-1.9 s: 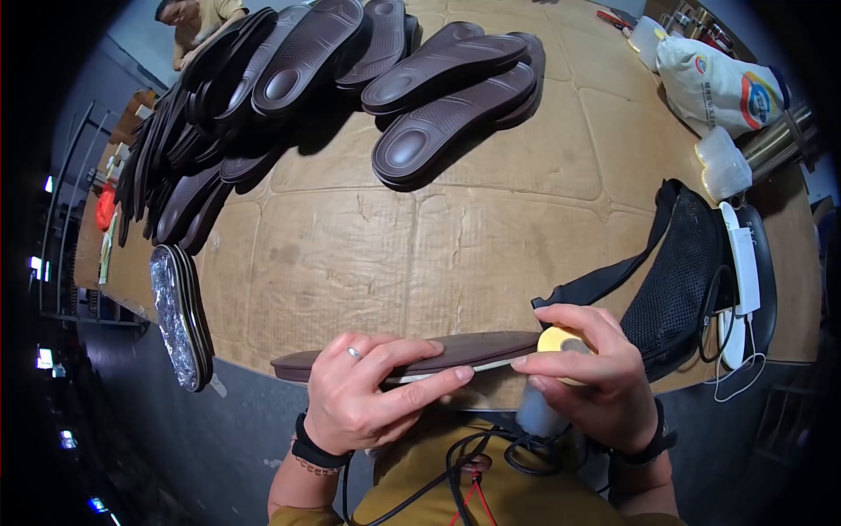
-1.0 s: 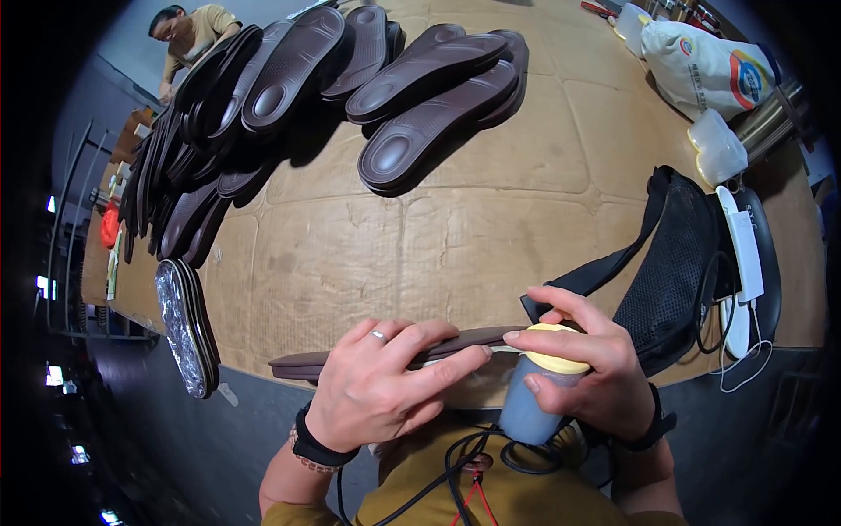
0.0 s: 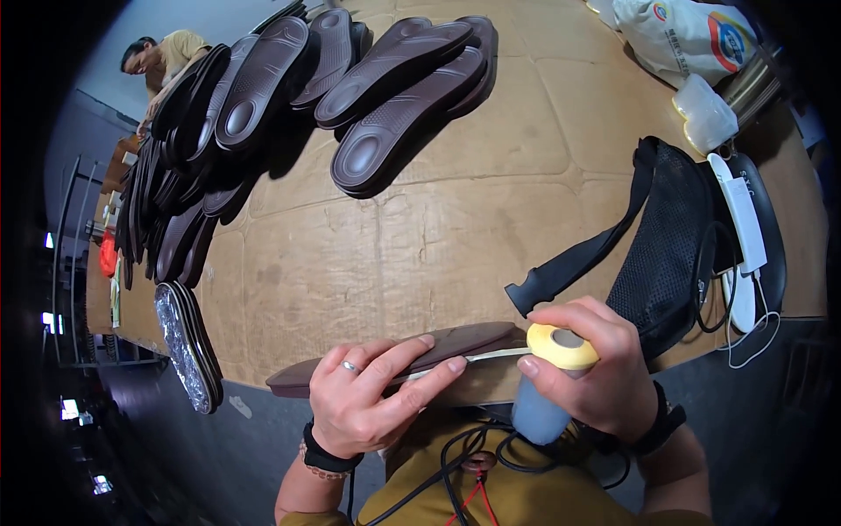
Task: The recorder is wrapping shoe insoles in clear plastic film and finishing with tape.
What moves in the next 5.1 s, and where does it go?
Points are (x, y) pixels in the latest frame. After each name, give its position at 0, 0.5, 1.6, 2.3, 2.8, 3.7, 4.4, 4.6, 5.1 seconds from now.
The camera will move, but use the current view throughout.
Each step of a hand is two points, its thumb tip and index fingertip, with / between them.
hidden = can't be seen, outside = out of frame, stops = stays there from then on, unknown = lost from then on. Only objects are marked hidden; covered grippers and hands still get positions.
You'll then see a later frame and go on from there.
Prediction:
brown shoe insole: (397, 358) (396, 358) (394, 326) (360, 386) (368, 359) (334, 290) (340, 306) (337, 309) (347, 306)
roll of clear film with yellow tape edge: (553, 372) (549, 384) (547, 365) (486, 460) (551, 398) (475, 311) (492, 328) (513, 335) (525, 312)
left hand: (421, 380)/(463, 359) (415, 381)/(456, 363) (370, 374)/(391, 364) (401, 465)/(426, 261) (412, 420)/(424, 246) (429, 304)/(407, 208) (393, 342)/(389, 216) (385, 347)/(385, 220) (390, 348)/(400, 226)
right hand: (520, 364)/(538, 312) (516, 364)/(533, 338) (503, 322)/(508, 262) (438, 445)/(417, 330) (493, 403)/(540, 303) (453, 352)/(445, 270) (519, 346)/(474, 252) (495, 327)/(479, 258) (472, 295)/(491, 238)

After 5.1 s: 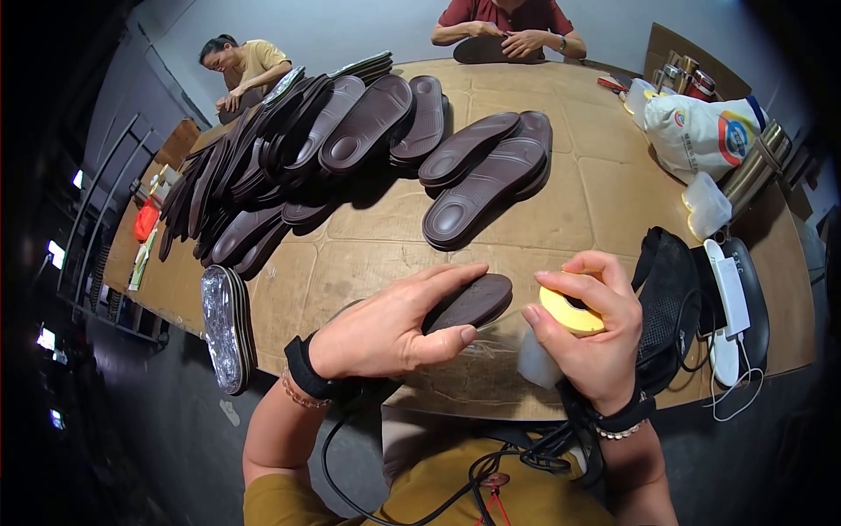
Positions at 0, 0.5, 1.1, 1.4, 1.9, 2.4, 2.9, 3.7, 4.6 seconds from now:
brown shoe insole: (436, 312) (438, 313) (378, 354) (364, 370) (346, 367) (347, 374) (347, 374) (355, 371) (364, 373)
roll of clear film with yellow tape edge: (560, 327) (550, 326) (488, 354) (461, 374) (461, 394) (472, 355) (489, 355) (511, 355) (491, 332)
left hand: (469, 341)/(480, 266) (470, 344)/(479, 269) (386, 421)/(429, 294) (396, 438)/(414, 331) (366, 430)/(393, 320) (376, 441)/(399, 328) (368, 436)/(394, 324) (383, 432)/(404, 320) (394, 441)/(419, 329)
right hand: (527, 314)/(545, 278) (518, 309)/(533, 279) (436, 378)/(442, 327) (418, 398)/(410, 348) (429, 436)/(416, 362) (432, 367)/(444, 303) (448, 380)/(453, 315) (463, 377)/(468, 322) (450, 353)/(455, 307)

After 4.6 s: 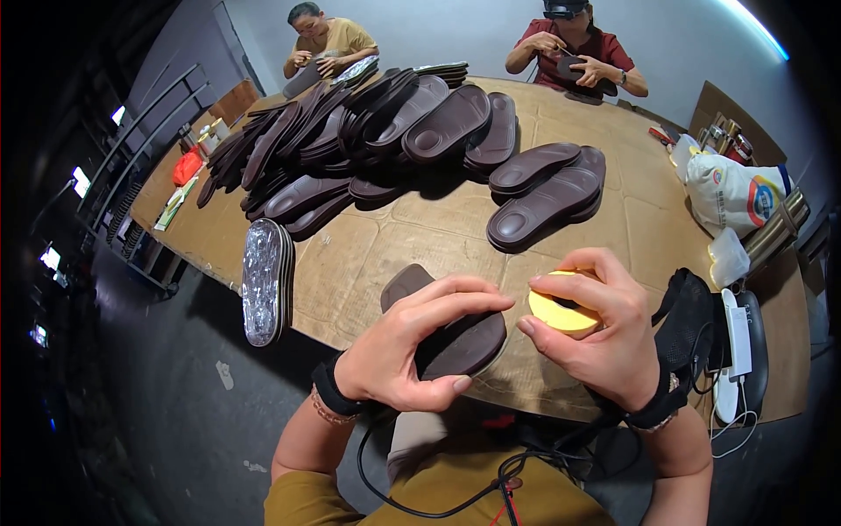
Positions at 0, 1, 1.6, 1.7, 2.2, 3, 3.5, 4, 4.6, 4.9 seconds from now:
brown shoe insole: (447, 331) (445, 333) (441, 306) (443, 303) (450, 300) (463, 307) stops
roll of clear film with yellow tape edge: (565, 312) (530, 352) (491, 360) (490, 358) (478, 349) (510, 364) (513, 328) (511, 326) (510, 330) (502, 330)
left hand: (467, 398)/(501, 302) (459, 433)/(481, 364) (462, 397)/(458, 344) (461, 392)/(450, 326) (444, 391)/(457, 325) (458, 399)/(473, 332) (461, 399)/(474, 330) (464, 400)/(476, 331) (469, 396)/(477, 329) (473, 375)/(472, 327)
right hand: (526, 325)/(539, 286) (493, 379)/(494, 332) (468, 383)/(465, 346) (468, 382)/(466, 344) (456, 376)/(452, 337) (502, 409)/(478, 346) (489, 355)/(494, 304) (489, 351)/(493, 307) (490, 353)/(495, 309) (487, 358)/(487, 308)

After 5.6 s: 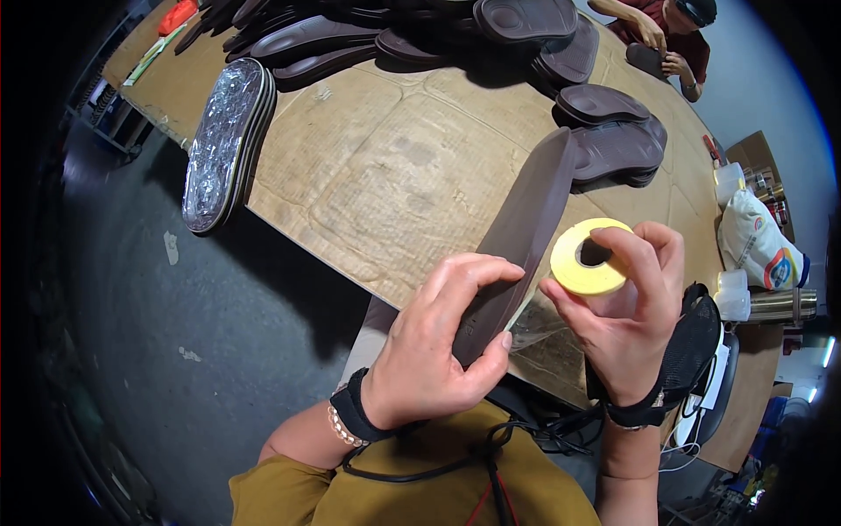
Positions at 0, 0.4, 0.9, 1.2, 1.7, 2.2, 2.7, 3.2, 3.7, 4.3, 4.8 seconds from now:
roll of clear film with yellow tape edge: (594, 262) (585, 258) (591, 261) (586, 260) (583, 258) (587, 255) (581, 253) (582, 257) (604, 242) (590, 232) (583, 230)
left hand: (493, 337)/(512, 272) (490, 339)/(510, 270) (489, 337)/(509, 267) (491, 338)/(509, 269) (515, 303)/(508, 222) (508, 302)/(515, 222) (513, 293)/(506, 221) (517, 285)/(496, 235) (523, 295)/(499, 238) (522, 296)/(500, 241) (517, 265)/(495, 218)
right hand: (551, 284)/(598, 235) (547, 279)/(589, 235) (553, 280)/(594, 237) (549, 278)/(590, 238) (547, 274)/(587, 234) (553, 274)/(593, 235) (552, 273)/(585, 233) (563, 281)/(592, 211) (564, 290)/(589, 208) (558, 254)/(591, 194) (557, 247)/(587, 197)

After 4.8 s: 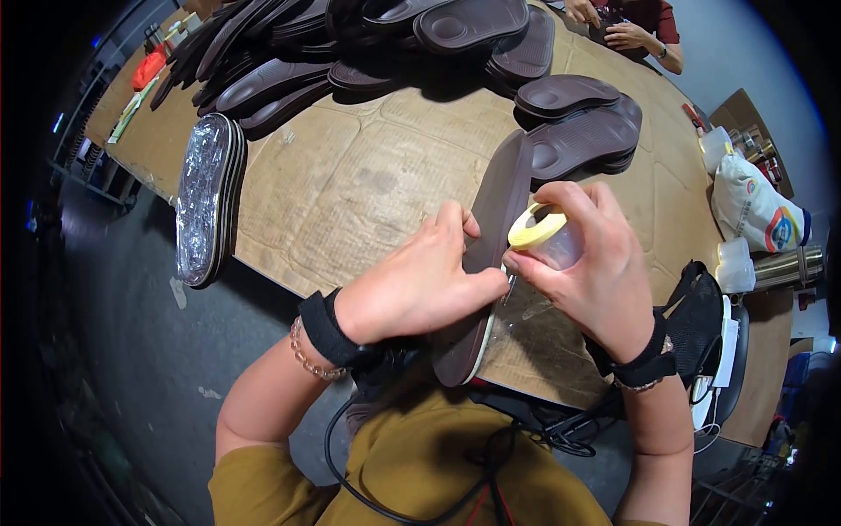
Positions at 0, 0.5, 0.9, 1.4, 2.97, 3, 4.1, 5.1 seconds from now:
brown shoe insole: (486, 256) (486, 255) (485, 257) (486, 258) (495, 294) (495, 294) (495, 294) (489, 298)
roll of clear film with yellow tape edge: (547, 234) (561, 228) (555, 224) (548, 225) (582, 242) (579, 240) (567, 247) (578, 253)
left hand: (486, 278)/(462, 234) (494, 278)/(466, 226) (496, 282)/(466, 225) (499, 279)/(466, 224) (509, 307)/(496, 222) (508, 306)/(495, 222) (511, 304)/(498, 220) (522, 280)/(490, 204)
right hand: (523, 255)/(545, 200) (532, 252)/(555, 190) (529, 243)/(556, 185) (526, 245)/(553, 188) (549, 278)/(577, 195) (549, 270)/(580, 190) (548, 273)/(577, 194) (562, 280)/(580, 206)

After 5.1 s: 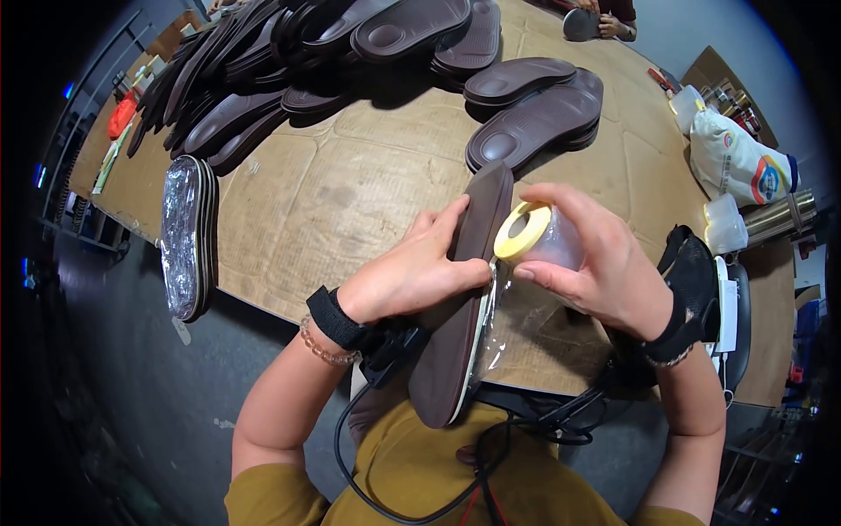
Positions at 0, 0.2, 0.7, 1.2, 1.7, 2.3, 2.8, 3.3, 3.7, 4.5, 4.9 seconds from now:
brown shoe insole: (461, 296) (462, 296) (465, 297) (465, 298) (464, 298) (464, 298) (462, 295) (462, 290) (453, 301) (449, 315) (449, 315)
roll of clear film with yellow tape edge: (539, 237) (543, 232) (550, 204) (543, 206) (539, 203) (537, 204) (534, 204) (534, 202) (539, 214) (552, 207) (547, 206)
right hand: (527, 268)/(533, 189) (525, 276)/(531, 196) (525, 229)/(551, 167) (524, 226)/(544, 170) (520, 224)/(540, 166) (521, 225)/(540, 170) (519, 225)/(541, 181) (517, 218)/(538, 164) (521, 238)/(537, 175) (522, 231)/(555, 169) (521, 230)/(553, 168)

